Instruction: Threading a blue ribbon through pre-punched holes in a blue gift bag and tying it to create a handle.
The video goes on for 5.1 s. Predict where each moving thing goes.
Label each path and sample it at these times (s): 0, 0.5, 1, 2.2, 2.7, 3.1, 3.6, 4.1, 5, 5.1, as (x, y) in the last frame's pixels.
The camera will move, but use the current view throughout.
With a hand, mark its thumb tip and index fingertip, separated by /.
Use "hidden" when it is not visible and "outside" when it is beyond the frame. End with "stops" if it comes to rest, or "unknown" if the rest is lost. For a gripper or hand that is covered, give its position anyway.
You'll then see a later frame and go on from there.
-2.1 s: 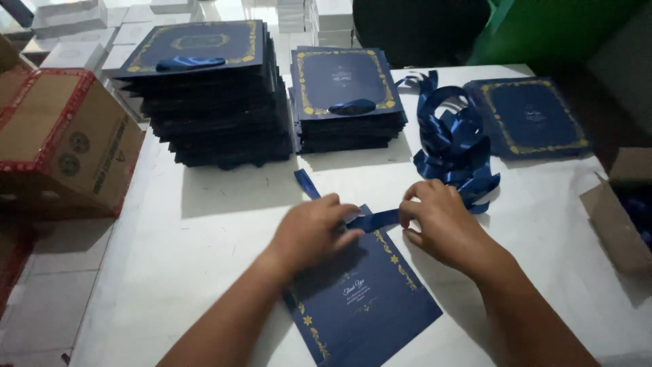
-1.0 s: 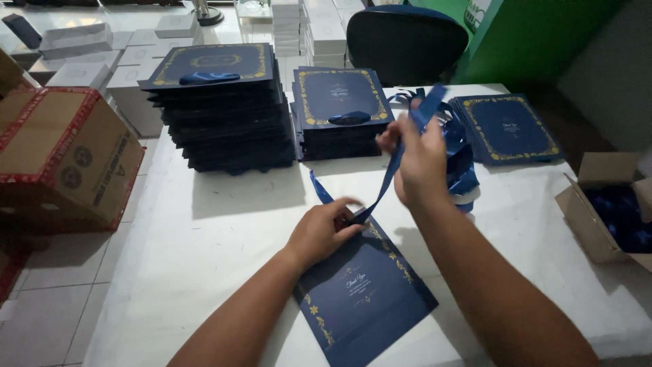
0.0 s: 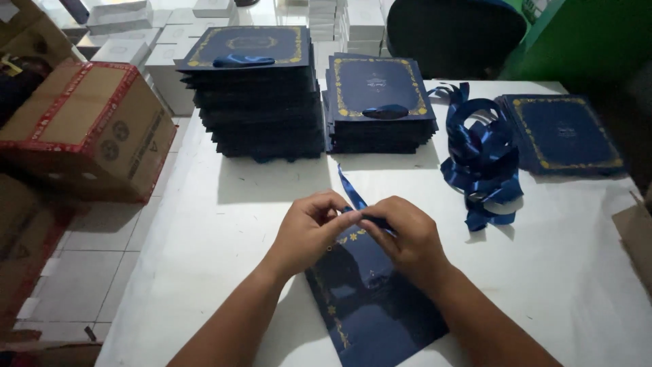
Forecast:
navy gift bag with gold border: (372, 291) (372, 291) (372, 291) (372, 291) (372, 291) (372, 291) (383, 268) (384, 266) (388, 268) (390, 269)
blue satin ribbon strip: (365, 214) (365, 207) (363, 208) (366, 212) (363, 210) (365, 215) (402, 214) (402, 215) (404, 217) (407, 218)
left hand: (363, 216)/(358, 216) (355, 220)/(360, 213) (354, 219)/(360, 211) (354, 216)/(354, 203) (343, 222)/(348, 229) (339, 229)/(327, 222) (339, 227)/(333, 228) (340, 223)/(343, 227) (341, 237)/(347, 228) (339, 236)/(346, 229)
right hand: (358, 221)/(357, 213) (367, 215)/(361, 220) (368, 216)/(360, 213) (363, 210)/(360, 213) (358, 221)/(355, 221) (358, 220)/(361, 222) (353, 235)/(357, 235) (351, 235)/(354, 234) (340, 240)/(344, 227) (333, 252)/(350, 216)

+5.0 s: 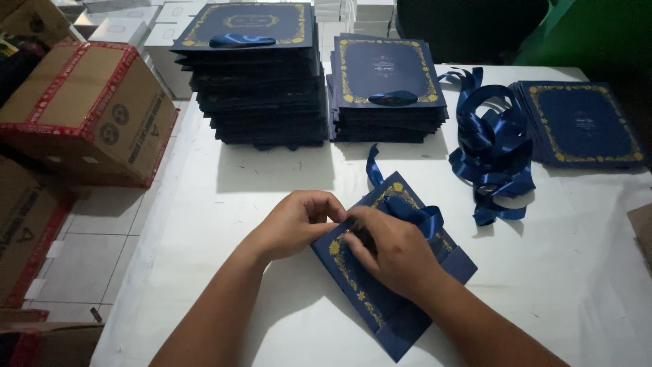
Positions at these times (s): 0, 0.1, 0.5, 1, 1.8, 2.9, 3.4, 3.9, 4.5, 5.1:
navy gift bag with gold border: (392, 265) (394, 267) (390, 292) (396, 288) (379, 310) stops
blue satin ribbon strip: (411, 212) (413, 213) (349, 238) (367, 236) (358, 244) (362, 211) (361, 211) (362, 212) (361, 210) (357, 206)
left hand: (344, 231)/(350, 222) (341, 230)/(349, 222) (285, 173)/(274, 147) (329, 228)/(313, 235) (342, 200)/(325, 202) (356, 170)/(360, 169) (356, 166)/(359, 171) (354, 178)/(363, 166) (359, 172)/(367, 171) (338, 155)/(351, 155)
right hand: (342, 234)/(347, 220) (335, 247)/(354, 209) (330, 247)/(350, 215) (387, 207)/(391, 208) (397, 179)/(402, 199) (358, 182)/(360, 177) (353, 181)/(349, 178) (357, 184)/(356, 189) (356, 184)/(358, 187) (356, 190)/(356, 179)

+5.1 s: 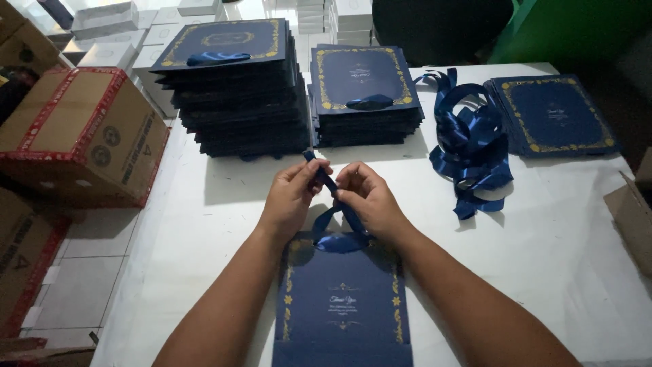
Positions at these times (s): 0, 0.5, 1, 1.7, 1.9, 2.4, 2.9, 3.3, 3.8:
navy gift bag with gold border: (342, 301) (342, 301) (342, 301) (317, 235) (317, 235) (306, 240) (316, 232) (323, 229) (324, 238)
blue satin ribbon strip: (338, 209) (332, 207) (330, 198) (337, 173) (341, 178) (327, 194) (344, 179) (345, 185) (332, 190)
left hand: (317, 161)/(330, 160) (312, 159)/(325, 157) (311, 153)/(324, 156) (322, 160)/(300, 141) (333, 172)/(316, 150) (323, 193)/(315, 171) (337, 173)/(327, 182) (341, 183)/(323, 195) (330, 192)/(304, 197)
right hand: (336, 193)/(335, 183) (333, 195)/(333, 190) (335, 198)/(330, 193) (346, 181)/(350, 179) (346, 182)/(345, 181) (333, 195)/(333, 204) (347, 182)/(347, 183) (347, 184)/(345, 187) (336, 191)/(339, 193)

